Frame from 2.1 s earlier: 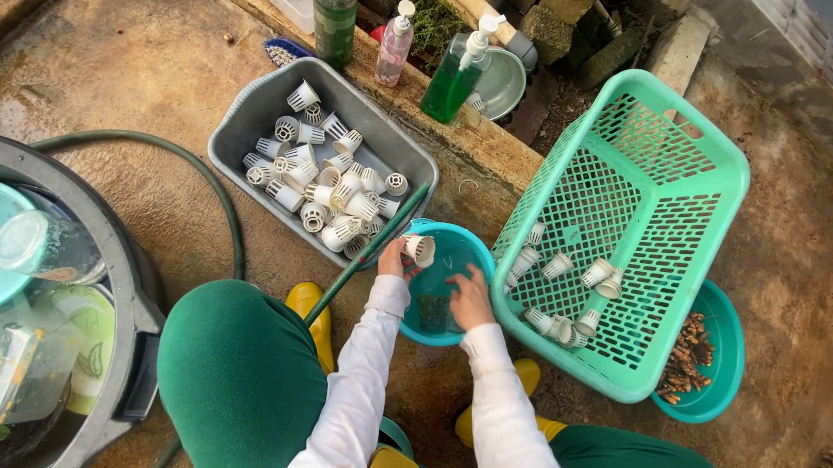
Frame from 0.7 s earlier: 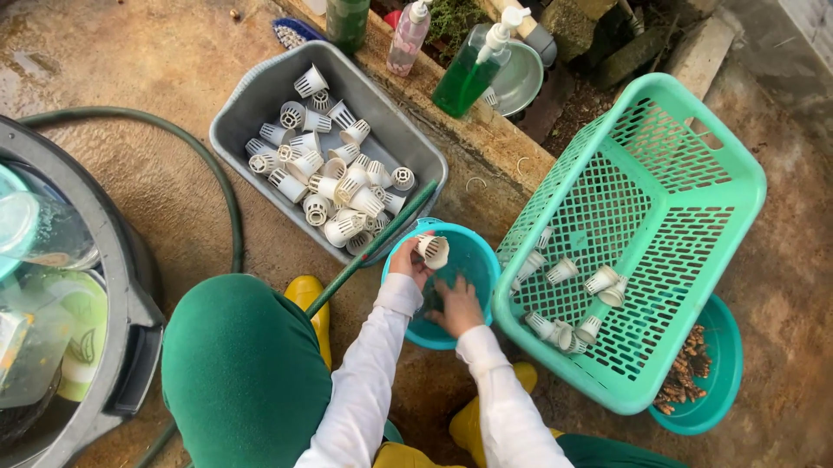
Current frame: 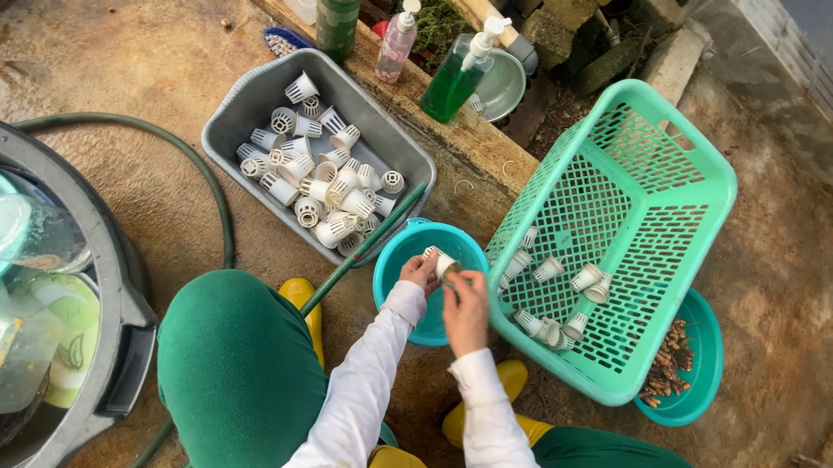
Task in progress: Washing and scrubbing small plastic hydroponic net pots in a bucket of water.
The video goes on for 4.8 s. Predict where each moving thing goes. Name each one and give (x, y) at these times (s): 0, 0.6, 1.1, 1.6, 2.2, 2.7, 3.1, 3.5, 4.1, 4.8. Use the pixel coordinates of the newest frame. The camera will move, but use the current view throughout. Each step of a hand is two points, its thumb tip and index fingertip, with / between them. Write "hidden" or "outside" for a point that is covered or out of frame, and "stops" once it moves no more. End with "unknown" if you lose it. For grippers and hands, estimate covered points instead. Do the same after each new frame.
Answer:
grey and yellow scrub pad: (454, 277) (457, 287) (456, 281) (449, 306) (457, 299) (426, 281) (424, 275) (415, 259) hidden hidden
white plastic net pot: hidden hidden hidden hidden hidden (497, 280) (532, 266) (435, 277) (435, 274) (406, 232)
white plastic net pot: hidden hidden hidden hidden hidden hidden (527, 286) (434, 299) (443, 297) (443, 297)
left hand: (433, 252)/(435, 256) (436, 259)/(435, 265) (426, 252)/(426, 262) (427, 246)/(425, 255) (433, 258)/(429, 245) (430, 285)/(418, 269) (427, 284)/(416, 267) (410, 275)/(398, 247) (430, 294)/(425, 266) (415, 245)/(398, 221)
right hand: (448, 286)/(454, 275) (448, 297)/(445, 280) (453, 298)/(451, 283) (453, 298)/(451, 289) (465, 298)/(467, 286) (492, 287)/(508, 278) (538, 281)/(539, 275) (439, 288)/(444, 280) (449, 286)/(449, 288) (436, 266)/(426, 252)

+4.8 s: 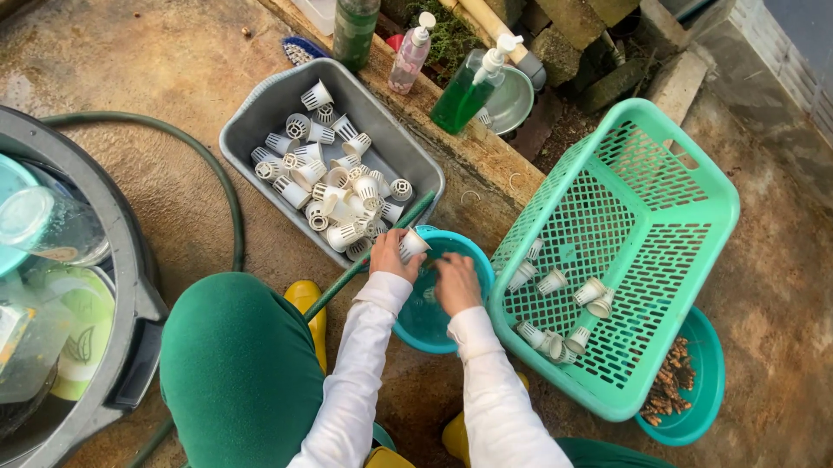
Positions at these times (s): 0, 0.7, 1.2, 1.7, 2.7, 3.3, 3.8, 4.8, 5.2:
grey and yellow scrub pad: hidden (439, 317) (454, 287) (448, 281) (451, 289) (455, 295) (476, 299) (467, 294) (450, 306)
white plastic net pot: (413, 244) (426, 259) (434, 281) (434, 281) (436, 281) (436, 282) (449, 286) (447, 284) (433, 266)
left hand: (421, 258)/(404, 233) (437, 265)/(416, 254) (440, 283)/(435, 291) (442, 291)/(426, 267) (442, 292)/(437, 263) (445, 291)/(435, 263) (455, 297)/(444, 263) (452, 291)/(450, 272) (440, 279)/(432, 257)
right hand: (442, 278)/(432, 265) (436, 331)/(444, 312) (456, 293)/(461, 286) (456, 292)/(455, 280) (451, 293)/(454, 282) (456, 301)/(462, 294) (466, 299)/(469, 298) (463, 295)/(471, 292) (453, 307)/(458, 300)

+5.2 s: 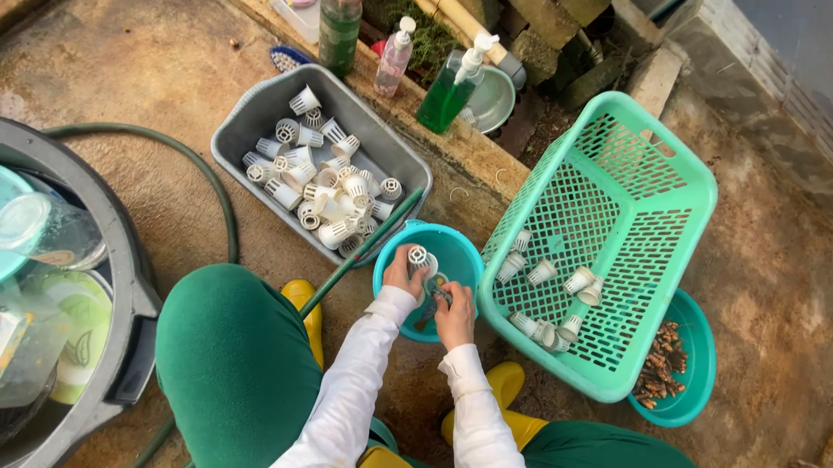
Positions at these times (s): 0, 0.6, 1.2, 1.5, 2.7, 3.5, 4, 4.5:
grey and yellow scrub pad: (437, 296) (450, 294) (446, 307) (451, 295) (441, 295) (449, 297) (449, 295) (419, 307)
white plastic net pot: (419, 259) (422, 262) (434, 282) (432, 282) (438, 270) (443, 275) (434, 271) (422, 265)
left hand: (427, 271)/(418, 250) (427, 266)/(416, 254) (435, 274)/(433, 269) (418, 263)/(420, 266) (438, 261)/(436, 270) (437, 270)/(444, 271) (424, 259)/(435, 268) (415, 253)/(422, 266)
right hand: (440, 298)/(444, 290) (449, 288)/(463, 284) (449, 291)/(450, 285) (452, 286)/(454, 277) (443, 292)/(455, 279) (445, 294)/(444, 282) (459, 306)/(458, 290) (430, 319)/(423, 305)

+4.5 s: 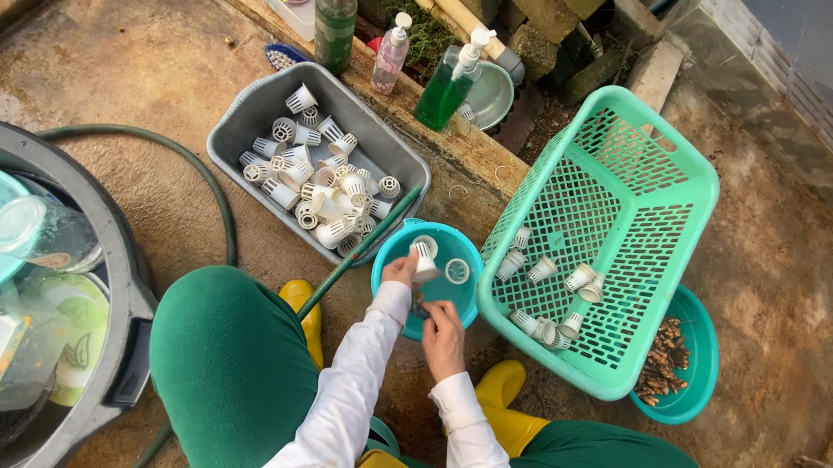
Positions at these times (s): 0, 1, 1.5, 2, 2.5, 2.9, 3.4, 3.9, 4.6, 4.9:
grey and yellow scrub pad: (420, 306) (437, 302) (448, 285) (432, 274) (436, 291) (439, 274) (428, 271) (433, 302) (446, 304) (429, 302)
white plastic net pot: (423, 263) (363, 211) stops
white plastic net pot: (457, 270) (436, 279) (420, 272) (414, 269) (417, 271) (421, 267) (415, 268) (413, 263) (431, 261) (424, 268)
left hand: (415, 251)/(423, 264) (423, 266)/(419, 264) (429, 272)/(409, 273) (425, 280)/(407, 271) (427, 274)/(409, 276) (426, 285)/(416, 259) (413, 282)/(420, 264) (412, 274)/(406, 255) (428, 279)/(433, 250) (422, 281)/(429, 256)
right hand: (431, 318)/(424, 304) (449, 290)/(443, 290) (454, 292)/(457, 276) (436, 278)/(434, 267) (446, 287)/(450, 280) (444, 279)/(446, 273) (430, 266)/(435, 268) (449, 296)/(453, 295) (460, 299)/(464, 287) (446, 297)/(455, 281)

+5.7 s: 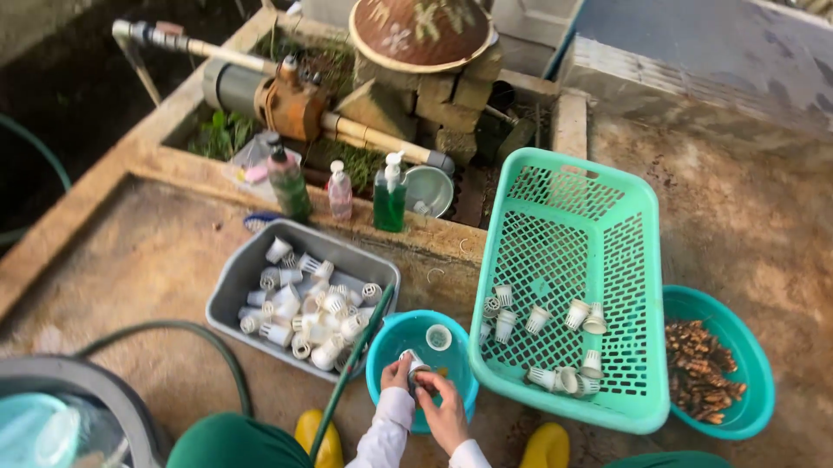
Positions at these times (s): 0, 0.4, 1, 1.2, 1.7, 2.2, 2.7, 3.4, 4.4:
grey and yellow scrub pad: (424, 381) (415, 375) (427, 407) (427, 412) (427, 421) (453, 411) (460, 399) (452, 418) (448, 405)
white plastic net pot: (413, 364) (389, 361) (396, 386) (397, 394) (398, 403) (391, 397) (401, 401) (336, 345) hidden
white plastic net pot: (439, 337) (439, 337) (439, 337) (439, 337) (439, 337) (439, 337) (439, 337) (439, 337) (418, 413)
left hand: (407, 354)/(405, 356) (385, 349)/(387, 357) (385, 378)/(388, 384) (390, 386)/(391, 388) (395, 393)/(394, 392) (380, 382)/(383, 386) (388, 387)/(394, 392) (361, 358)/(333, 342) (409, 407)/(404, 411)
right hand: (419, 392)/(419, 377) (410, 389)/(405, 371) (426, 433)/(428, 393) (431, 425)/(424, 401) (431, 430)/(425, 413) (465, 421)/(459, 412) (461, 407)/(462, 394) (455, 428)/(455, 421) (459, 419)/(452, 401)

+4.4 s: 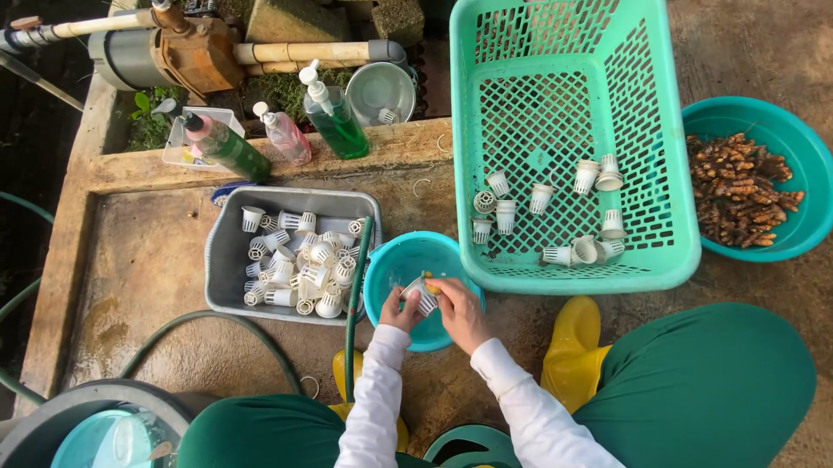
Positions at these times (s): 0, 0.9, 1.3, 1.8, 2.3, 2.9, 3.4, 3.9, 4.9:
grey and yellow scrub pad: (428, 285) (434, 297) (430, 285) (454, 281) (440, 299) (434, 303) (449, 295) (429, 294) hidden
white plastic net pot: (420, 298) (415, 299) (415, 295) (419, 291) (433, 302) (416, 292) (390, 288) (405, 292) hidden
left hand: (415, 294)/(413, 299) (405, 291)/(407, 293) (403, 288)/(414, 289) (432, 302)/(412, 274) (431, 311)/(439, 282) (416, 286)/(411, 279) (375, 276)/(381, 277) (394, 285)/(399, 281) (382, 286)/(373, 274)
right hand: (443, 293)/(429, 280) (448, 303)/(436, 293) (442, 295)/(431, 281) (466, 290)/(464, 282) (438, 303)/(430, 299) (431, 307)/(423, 297) (465, 303)/(452, 290) (440, 303)/(431, 290) (495, 209)/(504, 192)

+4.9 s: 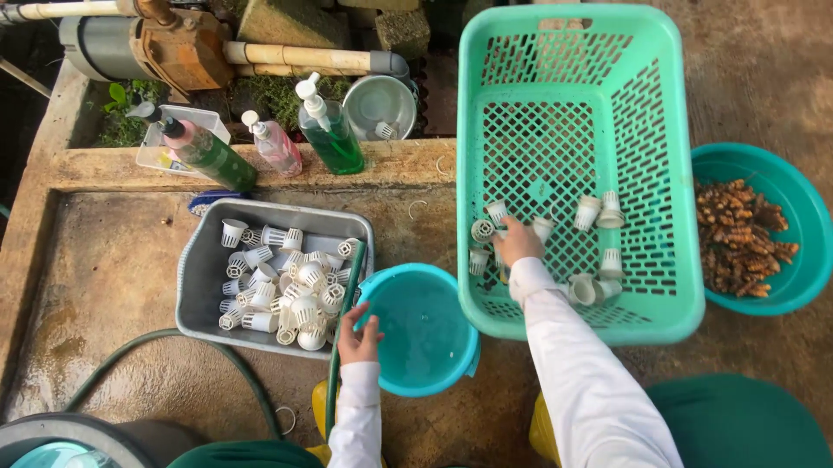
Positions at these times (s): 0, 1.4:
white plastic net pot: (483, 230) (427, 318)
left hand: (372, 318)/(363, 304) (399, 339)/(400, 329)
right hand: (493, 237)/(503, 219) (429, 327)/(444, 321)

